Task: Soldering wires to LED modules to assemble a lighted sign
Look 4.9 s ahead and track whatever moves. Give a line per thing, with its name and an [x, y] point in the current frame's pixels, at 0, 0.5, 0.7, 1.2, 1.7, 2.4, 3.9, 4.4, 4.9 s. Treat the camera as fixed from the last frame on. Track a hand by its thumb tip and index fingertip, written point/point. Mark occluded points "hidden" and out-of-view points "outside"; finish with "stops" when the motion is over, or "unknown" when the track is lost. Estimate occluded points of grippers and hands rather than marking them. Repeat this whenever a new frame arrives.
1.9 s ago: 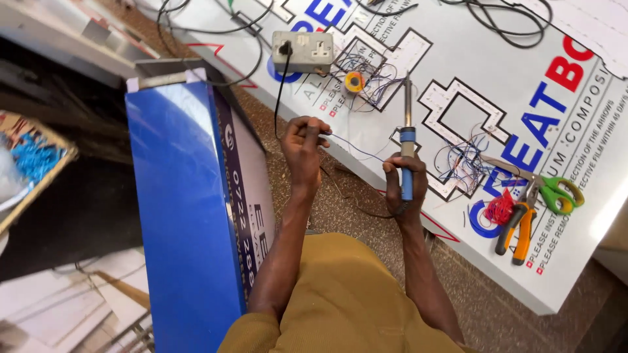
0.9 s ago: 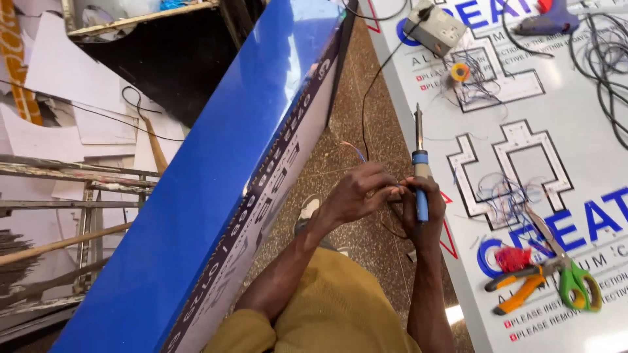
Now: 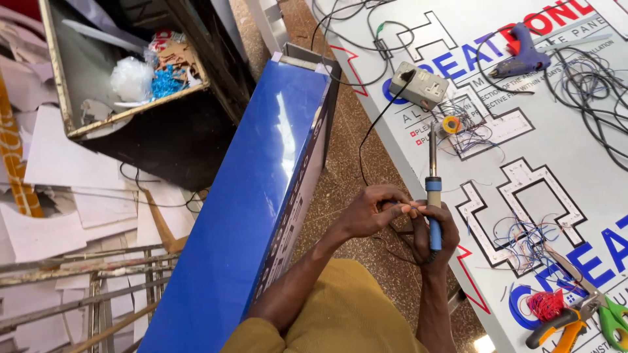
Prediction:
blue-handled soldering iron: [433, 191] [519, 231] [577, 269] [550, 251] [519, 243] [516, 239] stops
thin blue wire: [400, 202] [438, 195] [452, 193] [480, 178] [463, 174] stops
left hand: [410, 206]/[413, 204] [441, 202]/[439, 198] [463, 199]/[460, 198] [499, 182]/[496, 182] [489, 183]/[488, 184] [489, 186]/[491, 187] stops
right hand: [412, 208]/[420, 210] [518, 260]/[517, 238] [583, 301]/[592, 282] [560, 274]/[558, 260] [524, 261]/[527, 251] [520, 258]/[522, 247] stops

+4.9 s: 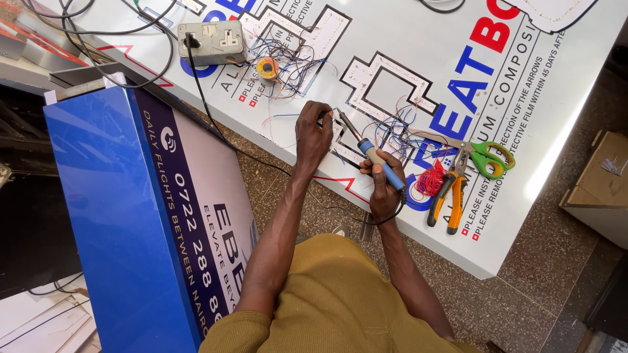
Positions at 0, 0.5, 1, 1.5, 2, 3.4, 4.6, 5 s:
blue-handled soldering iron: [369, 149] [373, 149] [376, 148] [376, 145] [378, 145] [405, 145] [357, 120] [367, 136]
thin blue wire: [297, 115] [300, 115] [300, 113] [324, 118] [326, 114] [366, 126] [285, 107] [305, 112]
left hand: [329, 113]/[332, 111] [331, 114]/[333, 113] [329, 112]/[329, 114] [330, 119]/[329, 117] [325, 121]/[328, 119] [365, 142]/[366, 143] [286, 92]/[290, 93] [306, 100]/[309, 99]
right hand: [380, 165]/[378, 152] [383, 165]/[382, 151] [387, 164]/[385, 150] [389, 162]/[385, 148] [390, 162]/[388, 147] [420, 171]/[419, 148] [342, 141]/[349, 124] [379, 157]/[381, 136]

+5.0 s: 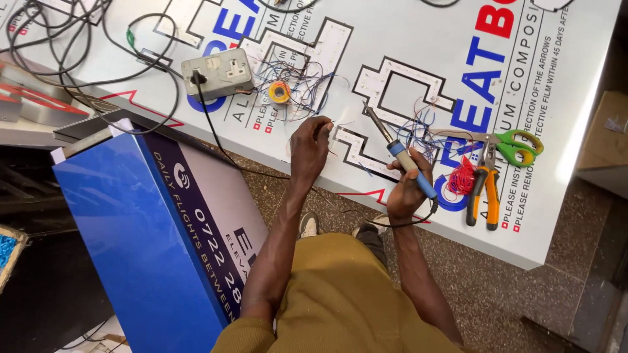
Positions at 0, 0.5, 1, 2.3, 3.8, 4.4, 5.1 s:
blue-handled soldering iron: [398, 151] [396, 158] [394, 159] [393, 156] [393, 157] [395, 156] [454, 158]
thin blue wire: [328, 135] [321, 118] [320, 118] [323, 118] [311, 98] hidden hidden
left hand: [327, 123]/[329, 121] [346, 117]/[344, 119] [349, 118]/[349, 121] [350, 118]/[350, 122] [312, 99]/[313, 100] [327, 115]/[331, 113] [390, 130]/[401, 121]
right hand: [417, 172]/[412, 148] [413, 171]/[405, 160] [414, 173]/[405, 163] [410, 169]/[401, 162] [411, 169]/[403, 157] [410, 171]/[403, 156] [445, 181]/[456, 163]

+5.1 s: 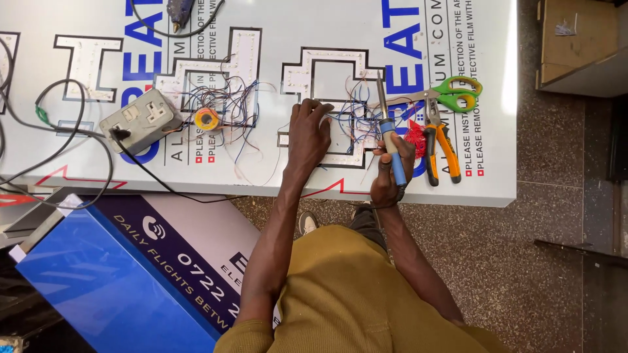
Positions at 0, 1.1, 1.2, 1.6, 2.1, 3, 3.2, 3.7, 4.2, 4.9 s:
blue-handled soldering iron: [388, 130] [392, 134] [393, 132] [391, 130] [379, 135] [337, 140] [333, 140] [331, 142] [337, 148] [329, 148]
thin blue wire: hidden [338, 114] [338, 112] [342, 108] [332, 110] [305, 151] [298, 160] [254, 128] stops
left hand: [325, 120]/[332, 109] [327, 109]/[326, 109] [326, 109]/[325, 109] [331, 106]/[328, 109] [320, 103]/[320, 105] [310, 156]/[313, 149] [294, 152]/[298, 152] [276, 126]/[277, 124] [280, 129]/[280, 131] [278, 129]/[278, 131]
right hand: [386, 156]/[393, 134] [375, 157]/[379, 139] [378, 157]/[382, 138] [379, 155]/[380, 137] [365, 161]/[368, 140] [324, 156]/[328, 159] [320, 155]/[323, 157] [347, 157]/[342, 137] [355, 155]/[349, 148] [346, 153]/[339, 148]

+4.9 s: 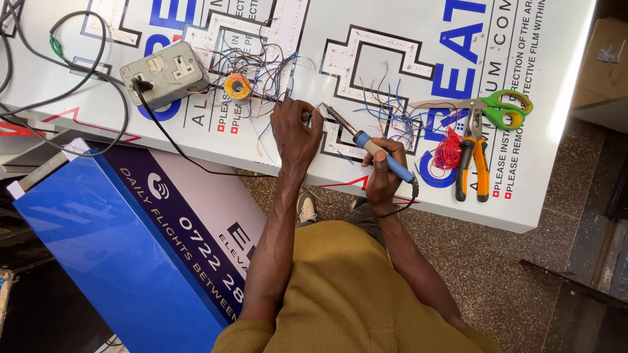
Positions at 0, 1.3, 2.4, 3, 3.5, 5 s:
blue-handled soldering iron: [365, 142] [365, 141] [374, 138] [410, 143] [443, 145] [390, 142]
thin blue wire: [292, 108] [292, 106] [275, 83] hidden hidden hidden
thin blue wire: hidden hidden hidden hidden [376, 109] [313, 114]
left hand: [315, 111]/[314, 113] [314, 111]/[314, 111] [290, 97]/[286, 94] [351, 119]/[352, 119] [359, 112]/[366, 106] [315, 114]/[318, 111]
right hand: [383, 151]/[375, 144] [382, 148]/[373, 139] [394, 146]/[383, 135] [407, 165]/[412, 146] [428, 167]/[438, 145] [390, 170]/[391, 143]

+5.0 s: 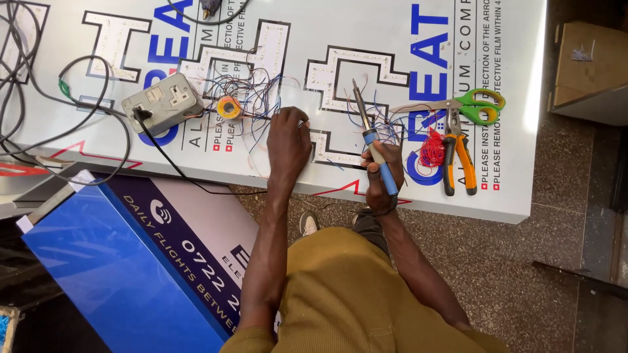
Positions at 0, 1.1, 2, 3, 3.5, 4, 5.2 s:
blue-handled soldering iron: [372, 140] [330, 105] [329, 111] [366, 115] [376, 125] [374, 126] [347, 93]
thin blue wire: [301, 125] [298, 140] [308, 132] [283, 116] [322, 142] [322, 126] [320, 130]
left hand: [303, 125]/[306, 121] [294, 141]/[291, 138] [303, 126]/[306, 118] [277, 116]/[282, 101] [312, 132]/[321, 132] [311, 121]/[321, 121] [307, 125]/[314, 124]
right hand: [375, 166]/[374, 142] [311, 135]/[312, 132] [311, 139]/[314, 142] [374, 155]/[381, 110] [398, 147]/[390, 120] [395, 147]/[387, 120] [328, 122]/[329, 115]

